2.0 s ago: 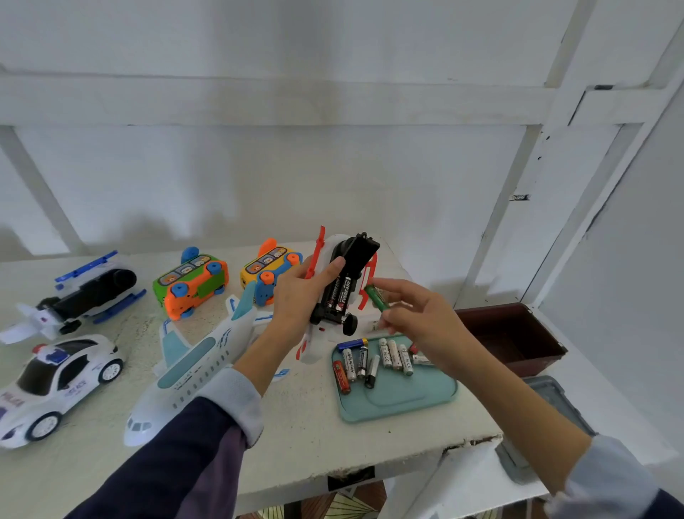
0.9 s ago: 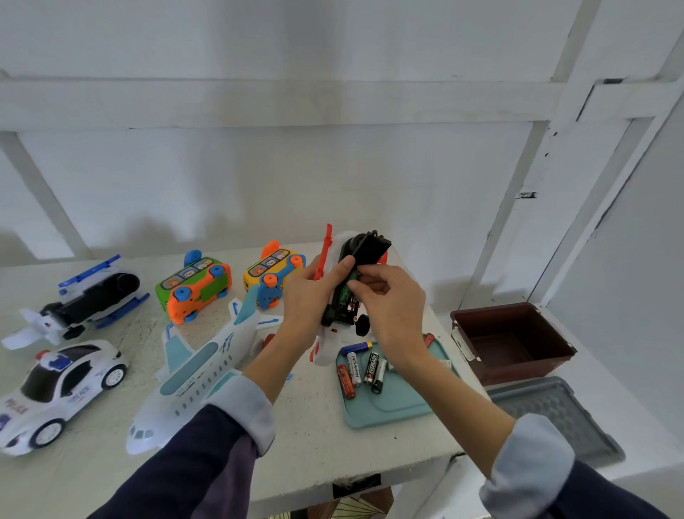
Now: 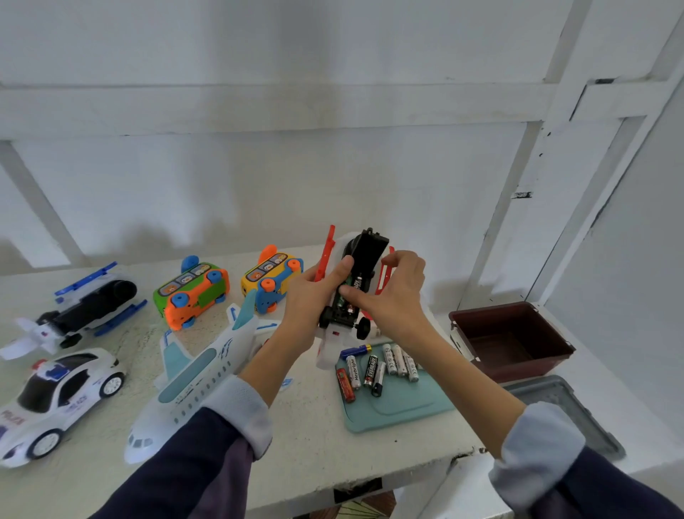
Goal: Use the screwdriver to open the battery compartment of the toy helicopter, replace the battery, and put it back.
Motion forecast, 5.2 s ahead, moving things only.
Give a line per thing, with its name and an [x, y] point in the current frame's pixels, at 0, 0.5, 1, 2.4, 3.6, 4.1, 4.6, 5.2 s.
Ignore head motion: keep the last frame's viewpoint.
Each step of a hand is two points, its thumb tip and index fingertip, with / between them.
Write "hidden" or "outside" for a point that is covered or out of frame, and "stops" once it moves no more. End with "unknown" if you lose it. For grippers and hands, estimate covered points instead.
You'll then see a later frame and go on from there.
white and red toy helicopter: [351, 281] [351, 278] [336, 277] [219, 256] [264, 237] [290, 239] [297, 241] [301, 238]
green battery: [349, 291] [350, 287] [334, 287] hidden hidden hidden hidden hidden
red-handled screwdriver: [260, 358] [260, 358] [260, 358] [260, 358] [335, 302] [344, 264] [351, 266] [371, 263]
left hand: [351, 257]/[349, 267] [350, 252]/[347, 268] [333, 244]/[335, 248] [227, 243]/[217, 237] [269, 228]/[257, 220] [297, 231]/[276, 211] [312, 232]/[279, 206] [319, 230]/[272, 206]
right hand: [339, 287]/[383, 260] [395, 230]/[384, 224] [355, 287]/[349, 276] [286, 328]/[276, 329] [350, 307]/[342, 306] [357, 274]/[346, 274] [355, 268]/[348, 269] [339, 260]/[349, 254]

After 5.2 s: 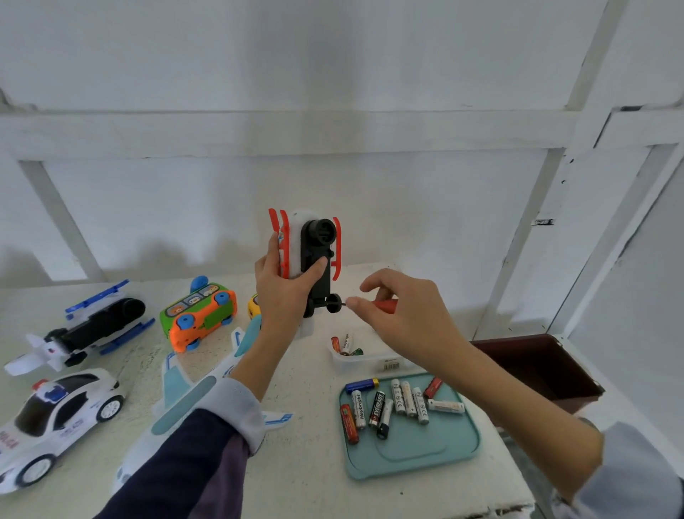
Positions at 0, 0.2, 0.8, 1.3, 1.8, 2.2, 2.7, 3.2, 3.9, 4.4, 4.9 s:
white and red toy helicopter: [309, 264] [308, 261] [317, 263] [341, 261] [345, 262] [350, 260] [354, 255] [307, 242] outside outside outside
red-handled screwdriver: [375, 305] [364, 302] [379, 297] [397, 290] [404, 292] [410, 286] [415, 286] [400, 270] [17, 310] outside outside
left hand: [327, 257]/[281, 231] [325, 254]/[280, 230] [326, 255]/[282, 233] [340, 253]/[295, 245] [338, 252]/[302, 244] [342, 249]/[305, 238] [344, 244]/[310, 234] [305, 228]/[270, 221] [4, 271]/outside outside outside
right hand: [345, 292]/[356, 285] [372, 276]/[375, 292] [384, 272]/[388, 266] [390, 286]/[392, 257] [394, 281]/[400, 266] [403, 282]/[404, 255] [405, 272]/[401, 249] [400, 277]/[398, 255] [69, 310]/[40, 312] outside outside

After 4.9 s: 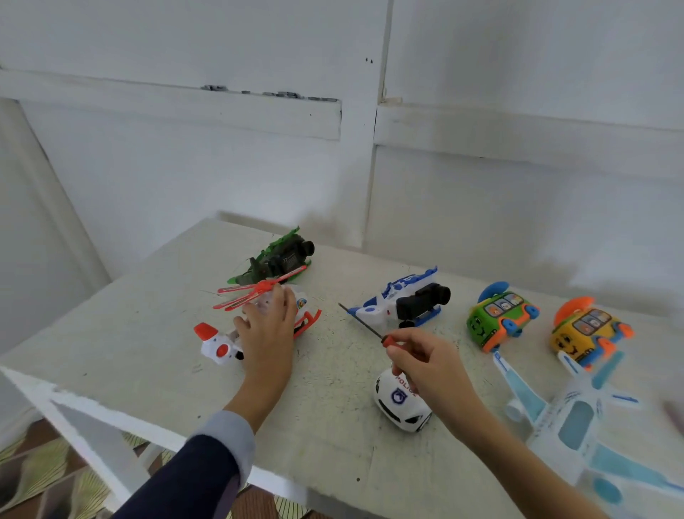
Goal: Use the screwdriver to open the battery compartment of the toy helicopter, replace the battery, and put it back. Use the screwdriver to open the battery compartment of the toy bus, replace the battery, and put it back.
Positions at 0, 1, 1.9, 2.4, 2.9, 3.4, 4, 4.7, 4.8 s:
white and red toy helicopter: [260, 319] [269, 330] hidden hidden hidden [451, 339] stops
red-handled screwdriver: [385, 339] [391, 339] outside outside outside outside outside outside outside
yellow and blue toy bus: [588, 333] [588, 333] [600, 337] [578, 330] outside outside outside outside [680, 304]
left hand: [269, 339]/[273, 295] [326, 327]/[309, 310] [641, 327]/[575, 278] [613, 337]/[567, 296] outside outside/[676, 244] outside/[666, 242] outside/[645, 245] outside/[640, 248]
right hand: [388, 343]/[379, 338] [394, 344]/[384, 339] outside outside outside outside outside outside outside

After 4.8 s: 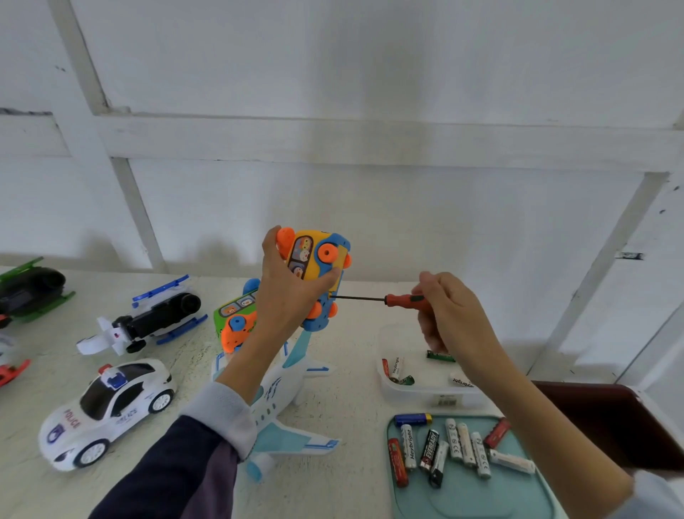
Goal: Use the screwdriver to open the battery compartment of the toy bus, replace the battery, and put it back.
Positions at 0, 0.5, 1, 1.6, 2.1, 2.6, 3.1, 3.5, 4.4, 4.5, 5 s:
red-handled screwdriver: [389, 300] [391, 305] [392, 313] [399, 328] [411, 321] [387, 332] [386, 337] [383, 334] [375, 316] [372, 315] [369, 295]
yellow and blue toy bus: [316, 274] [314, 275] [315, 277] [327, 282] [331, 283] [340, 292] [344, 301] [343, 299] [346, 299] [342, 299] [299, 263]
yellow battery cover: [338, 264] [336, 264] [338, 264] [347, 268] [348, 269] [353, 274] [357, 281] [356, 279] [359, 279] [356, 281] [355, 265]
left hand: [340, 265]/[288, 228] [339, 265]/[285, 229] [335, 266]/[286, 229] [345, 272]/[297, 232] [349, 271]/[305, 242] [345, 275]/[323, 259] [347, 281]/[330, 266] [350, 279]/[318, 270] [346, 269]/[324, 278] [342, 271]/[320, 278] [306, 234]/[306, 251]
right hand: [420, 271]/[413, 289] [422, 285]/[407, 301] [404, 312]/[399, 305] [393, 333]/[390, 320] [402, 329]/[397, 304] [385, 326]/[363, 292] [395, 328]/[353, 295] [387, 331]/[352, 297] [384, 322]/[376, 281] [380, 323]/[370, 283] [382, 302]/[361, 264]

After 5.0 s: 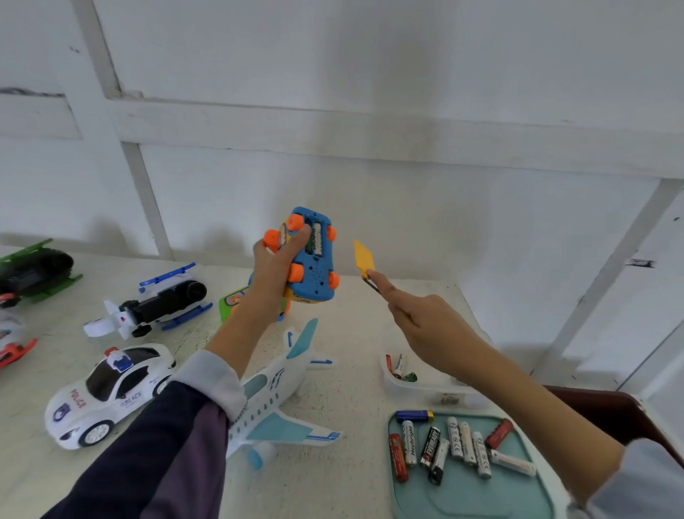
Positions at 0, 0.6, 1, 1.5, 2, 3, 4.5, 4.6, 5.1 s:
red-handled screwdriver: [377, 290] [343, 338] [369, 324] [475, 248] [508, 273] [530, 322] [552, 295] [550, 296] [540, 301]
yellow and blue toy bus: [309, 255] [298, 267] [301, 261] [378, 268] [404, 284] [422, 306] [434, 300] [434, 297] [440, 299]
yellow battery cover: [363, 259] [338, 330] [340, 338] stops
white battery: [317, 239] [309, 252] [312, 247] [390, 255] [418, 276] [432, 318] [425, 363] stops
green battery: [310, 241] [301, 254] [306, 249] [384, 254] [413, 273] hidden [446, 285] [447, 282] [452, 282]
left hand: [316, 226]/[314, 243] [306, 237]/[291, 241] [309, 236]/[292, 239] [385, 247]/[367, 238] [416, 267]/[399, 255] [445, 308]/[427, 260] [454, 272]/[457, 286] [454, 269]/[466, 285] [461, 270]/[481, 290]
right hand: [390, 298]/[370, 258] [362, 333]/[338, 328] [384, 336]/[358, 317] [459, 247]/[447, 242] [491, 268]/[474, 264] [509, 320]/[498, 322] [530, 290]/[516, 291] [525, 289]/[511, 289] [515, 291]/[501, 289]

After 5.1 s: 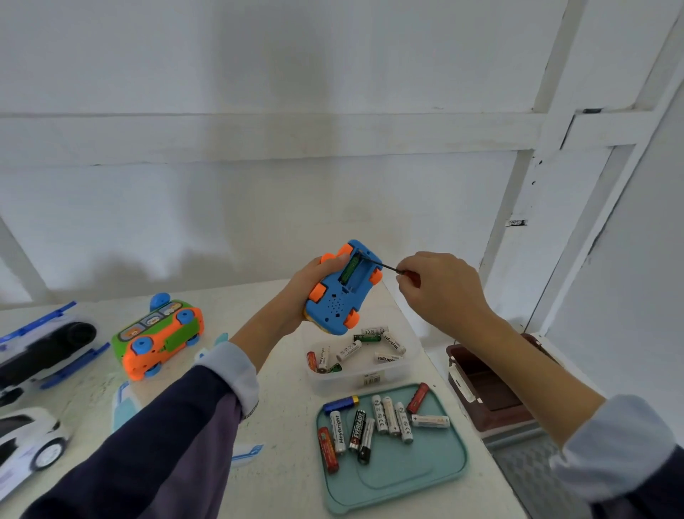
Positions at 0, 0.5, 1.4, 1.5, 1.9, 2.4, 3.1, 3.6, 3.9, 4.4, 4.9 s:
red-handled screwdriver: [400, 272] [411, 295] [405, 281] [408, 284] [408, 295] [333, 330] [254, 463] [221, 476] stops
yellow and blue toy bus: [342, 287] [339, 302] [343, 293] [340, 292] [345, 284] [267, 271] [185, 345] [212, 380] [230, 385] [253, 360] [303, 333]
white battery: [338, 431] [338, 431] [338, 431] [338, 431] [338, 431] [338, 431] [338, 431] [338, 431] [340, 440] [344, 377] [332, 308]
left hand: [355, 256]/[377, 271] [361, 299]/[349, 260] [365, 275]/[344, 268] [367, 286]/[346, 259] [371, 285]/[347, 243] [270, 241]/[260, 252] [173, 307]/[207, 301] [202, 339]/[240, 328] [222, 346]/[252, 339] [247, 322]/[270, 314] [307, 300]/[300, 305]
right hand: [403, 266]/[395, 267] [419, 291]/[411, 297] [412, 281]/[404, 283] [415, 284]/[407, 288] [414, 292]/[405, 294] [347, 332]/[337, 328] [271, 434]/[280, 435] [345, 440]/[329, 412] [348, 457]/[329, 416] [340, 392]/[337, 382] [343, 289]/[330, 301]

